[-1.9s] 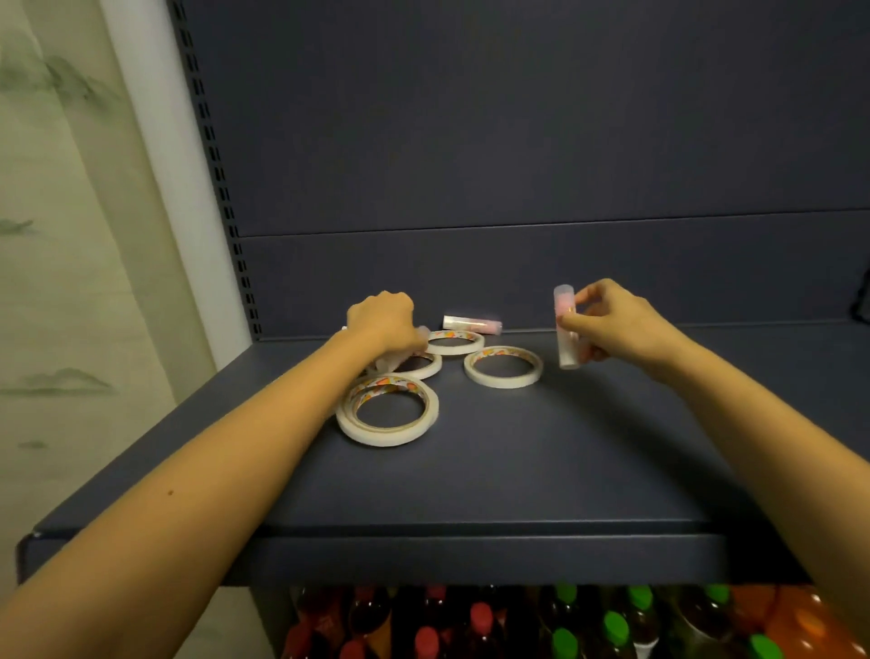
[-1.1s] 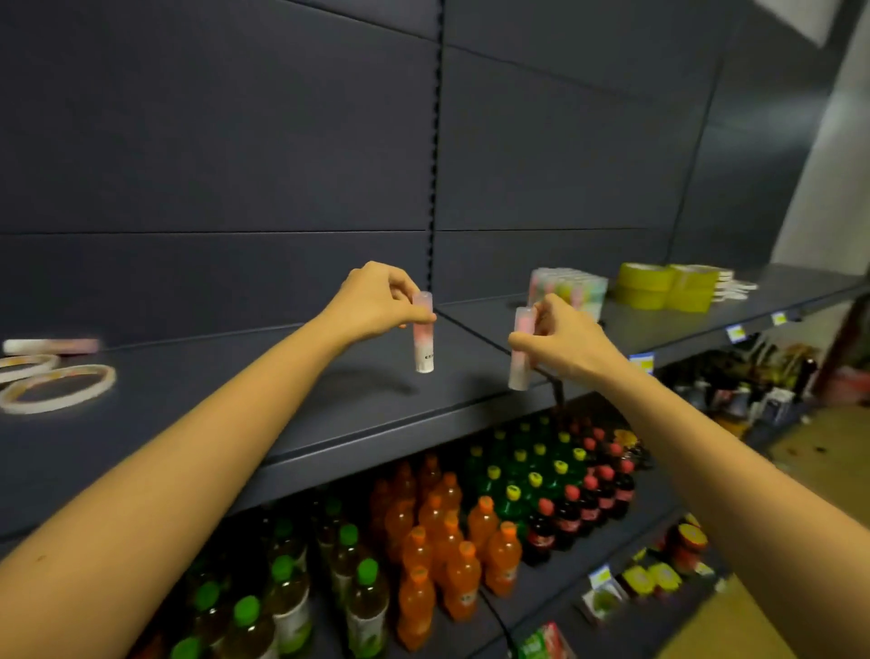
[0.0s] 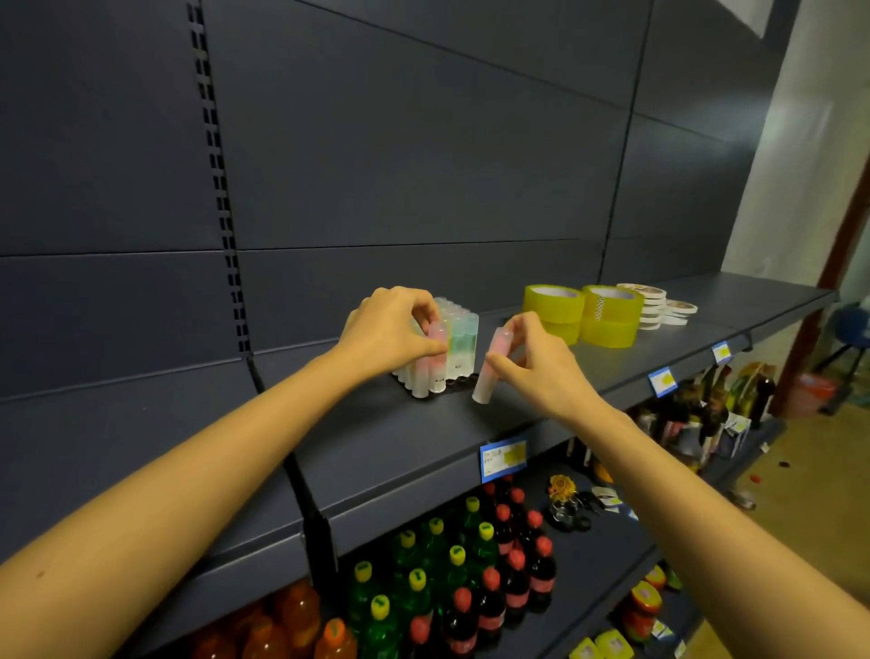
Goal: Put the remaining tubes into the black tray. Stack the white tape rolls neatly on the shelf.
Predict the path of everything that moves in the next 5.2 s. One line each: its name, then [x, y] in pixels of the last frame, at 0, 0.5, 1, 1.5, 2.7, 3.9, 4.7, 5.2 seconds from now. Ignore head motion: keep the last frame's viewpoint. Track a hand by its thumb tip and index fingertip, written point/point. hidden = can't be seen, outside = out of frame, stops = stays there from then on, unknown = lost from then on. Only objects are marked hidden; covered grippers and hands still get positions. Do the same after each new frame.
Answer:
pink and white glue tube: [492, 365] [472, 347] [460, 355] [459, 358] hidden hidden hidden hidden
white tape roll: hidden hidden hidden hidden hidden hidden outside [204, 504]
white tape roll: outside outside outside outside outside outside outside [400, 492]
left hand: [447, 343]/[438, 326] [452, 337]/[443, 319] [453, 330]/[429, 326] [374, 346]/[360, 346] unknown
right hand: [487, 352]/[500, 333] [467, 336]/[475, 317] [456, 341]/[459, 318] [468, 311]/[447, 308] unknown

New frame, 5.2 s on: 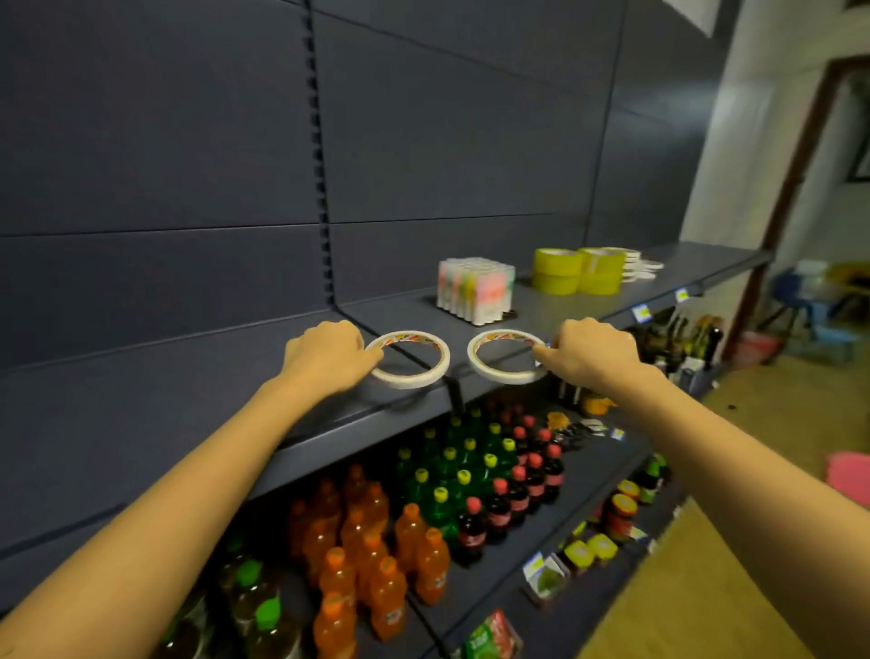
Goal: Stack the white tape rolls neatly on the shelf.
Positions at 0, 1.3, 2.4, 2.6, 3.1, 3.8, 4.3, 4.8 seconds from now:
white tape roll: [408, 359] [655, 266] [618, 248] stops
white tape roll: [507, 356] [704, 292] [659, 251] [645, 259] stops
left hand: [376, 342]/[349, 363] [642, 254]/[627, 264] [601, 246]/[602, 250] [603, 241]/[595, 250] [612, 222]/[603, 232] [625, 283]/[617, 294] [594, 367]/[572, 389] [347, 497]/[307, 548]
right hand: [530, 338]/[556, 349] [713, 282]/[732, 303] [662, 244]/[673, 258] [649, 252]/[654, 261] [636, 229]/[635, 232] [624, 271]/[616, 273] [575, 327]/[564, 331] [370, 408]/[371, 408]

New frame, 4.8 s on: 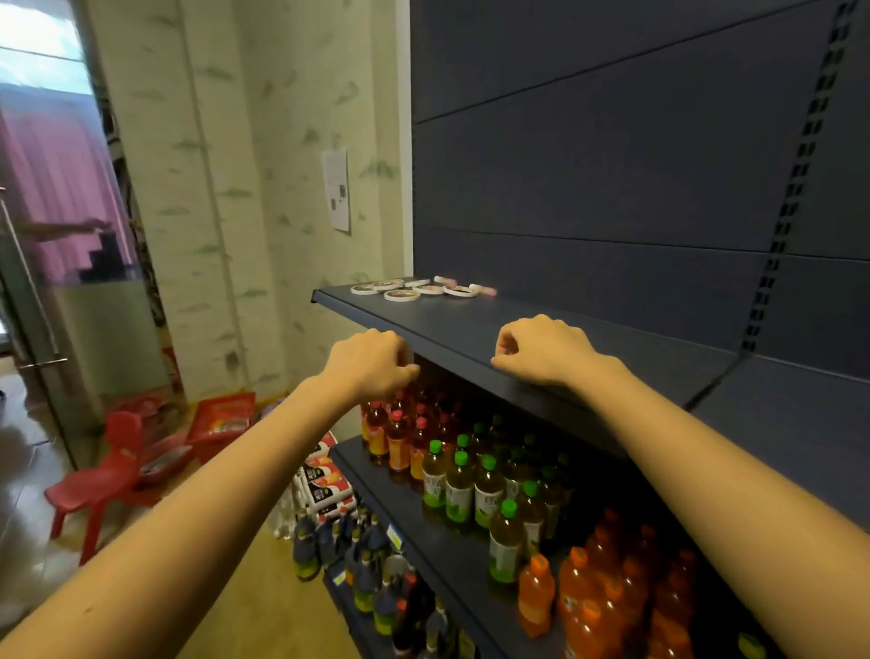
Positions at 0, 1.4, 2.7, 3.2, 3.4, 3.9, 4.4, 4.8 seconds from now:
white tape roll: [386, 285] [381, 280] [501, 316] [765, 489] outside hidden hidden hidden
white tape roll: [401, 295] [394, 291] [529, 339] outside outside hidden hidden hidden
left hand: [421, 358]/[403, 362] [380, 280]/[363, 285] [513, 307]/[484, 312] [773, 448]/[699, 446] outside unknown
right hand: [490, 353]/[497, 357] [409, 282]/[427, 293] [571, 351]/[575, 375] outside unknown

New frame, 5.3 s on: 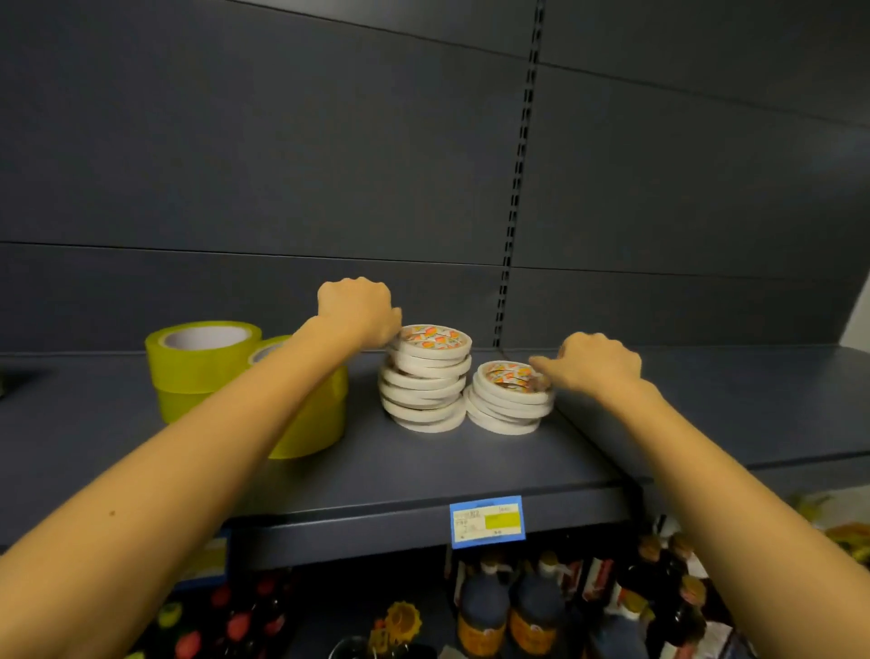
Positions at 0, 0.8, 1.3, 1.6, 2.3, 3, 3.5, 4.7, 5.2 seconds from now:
left hand: [399, 300]/[369, 314] outside unknown
right hand: [531, 355]/[561, 365] outside outside unknown

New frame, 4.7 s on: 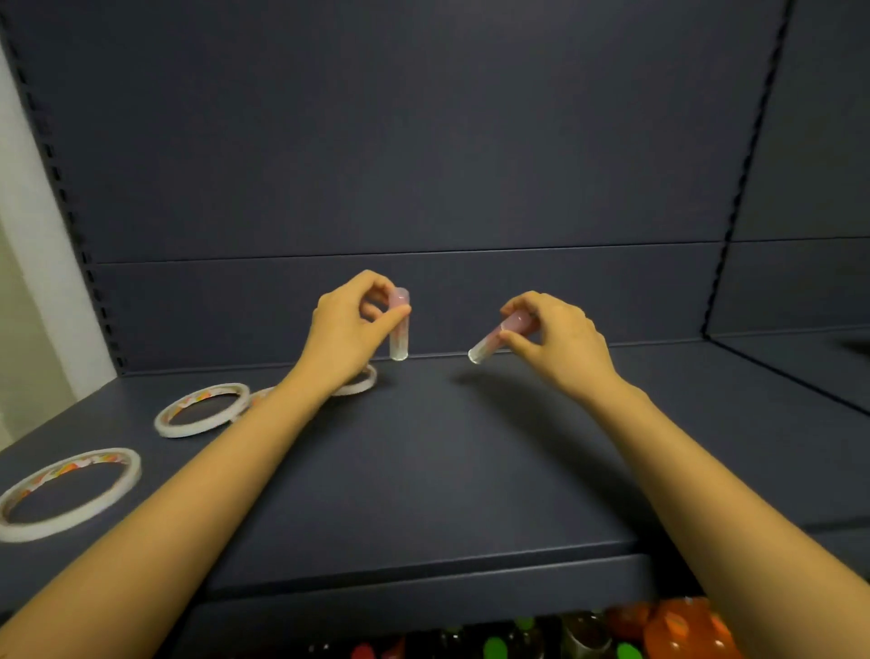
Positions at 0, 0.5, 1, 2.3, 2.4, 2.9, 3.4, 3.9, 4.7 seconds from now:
pink and white glue tube: [398, 326] [864, 369] outside outside outside outside hidden hidden hidden
pink and white glue tube: [500, 337] outside outside outside outside outside hidden hidden hidden
left hand: [406, 302]/[399, 299] outside outside outside outside outside outside outside [236, 467]/[210, 477]
right hand: [502, 327]/[502, 307] outside outside outside outside outside outside [843, 526]/[784, 495] [392, 368]/[400, 369]

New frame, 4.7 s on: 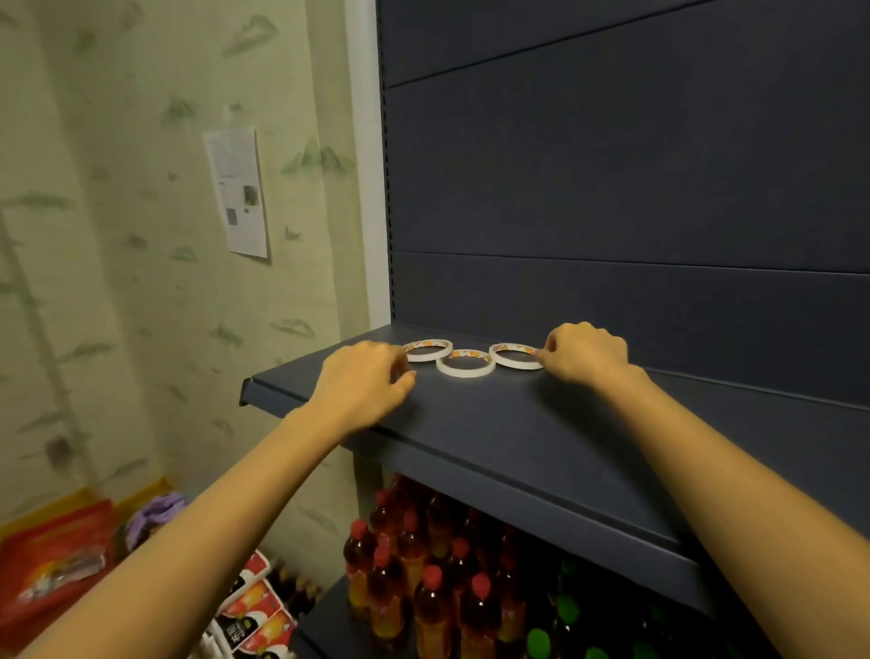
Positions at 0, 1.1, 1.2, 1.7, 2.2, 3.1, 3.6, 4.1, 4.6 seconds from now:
white tape roll: [426, 351] [425, 350] [430, 344] [609, 391] hidden hidden hidden hidden hidden
white tape roll: [517, 356] [531, 358] [542, 366] [789, 463] hidden hidden hidden hidden hidden
left hand: [414, 364]/[403, 368] [412, 344]/[391, 348] [420, 329]/[395, 338] [588, 359]/[551, 373] outside unknown
right hand: [540, 346]/[552, 353] [548, 351]/[567, 366] [562, 359]/[579, 376] [839, 462]/outside unknown

